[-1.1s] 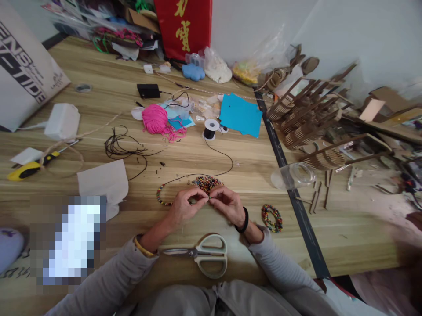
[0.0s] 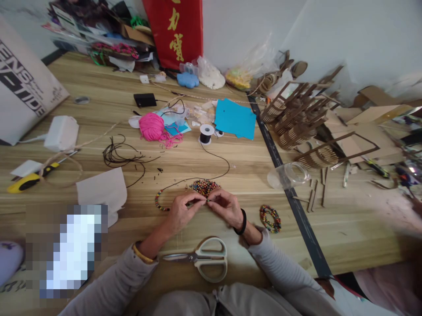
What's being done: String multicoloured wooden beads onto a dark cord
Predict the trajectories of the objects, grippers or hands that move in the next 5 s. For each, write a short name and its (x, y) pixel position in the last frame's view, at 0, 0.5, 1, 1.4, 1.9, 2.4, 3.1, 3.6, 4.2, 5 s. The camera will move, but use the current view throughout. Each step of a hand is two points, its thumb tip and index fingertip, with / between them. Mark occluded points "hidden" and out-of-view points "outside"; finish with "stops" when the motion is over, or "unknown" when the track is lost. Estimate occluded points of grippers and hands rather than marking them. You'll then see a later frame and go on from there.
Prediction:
left hand: (205, 202)/(206, 203) (205, 202)/(206, 198) (204, 202)/(206, 199) (203, 203)/(206, 197) (195, 204)/(205, 196) (203, 207)/(204, 208) (206, 215)/(209, 217) (206, 214)/(209, 216) (199, 205)/(197, 207) (203, 207)/(200, 208)
right hand: (209, 204)/(209, 202) (208, 204)/(205, 203) (208, 202)/(207, 204) (209, 204)/(205, 204) (210, 203)/(205, 202) (208, 206)/(203, 206) (227, 196)/(224, 195) (219, 199)/(217, 197) (217, 206)/(214, 206) (212, 204)/(210, 205)

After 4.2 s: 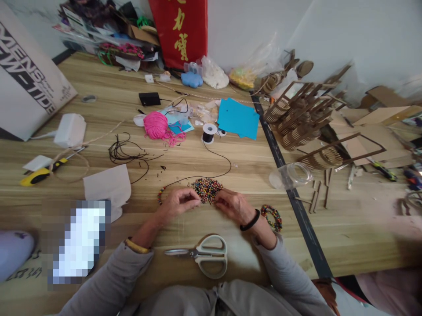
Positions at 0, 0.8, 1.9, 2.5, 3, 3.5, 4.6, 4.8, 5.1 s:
right hand: (219, 204)/(216, 204) (213, 201)/(211, 202) (207, 205)/(206, 201) stops

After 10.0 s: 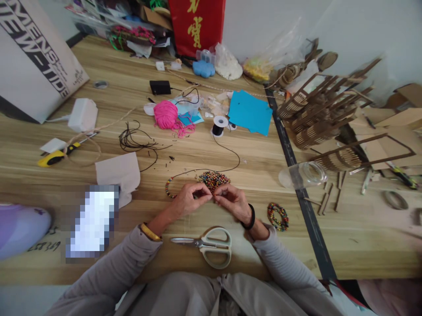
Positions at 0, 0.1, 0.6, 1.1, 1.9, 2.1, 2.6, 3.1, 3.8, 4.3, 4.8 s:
left hand: (210, 197)/(210, 199) (210, 197)/(210, 199) (210, 197)/(209, 199) (210, 197)/(209, 199) (211, 198)/(211, 198) (212, 200)/(213, 196) (210, 198)/(211, 195) (211, 200)/(212, 195) (203, 186)/(206, 188) (212, 200)/(212, 198) (213, 200)/(211, 200)

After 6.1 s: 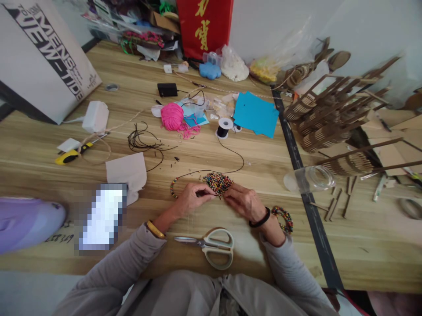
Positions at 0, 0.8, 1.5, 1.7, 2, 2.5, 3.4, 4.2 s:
left hand: (215, 197)/(215, 197) (214, 196)/(216, 197) (222, 191)/(218, 190) stops
right hand: (227, 197)/(223, 200) (222, 196)/(221, 197) (225, 190)/(225, 190) stops

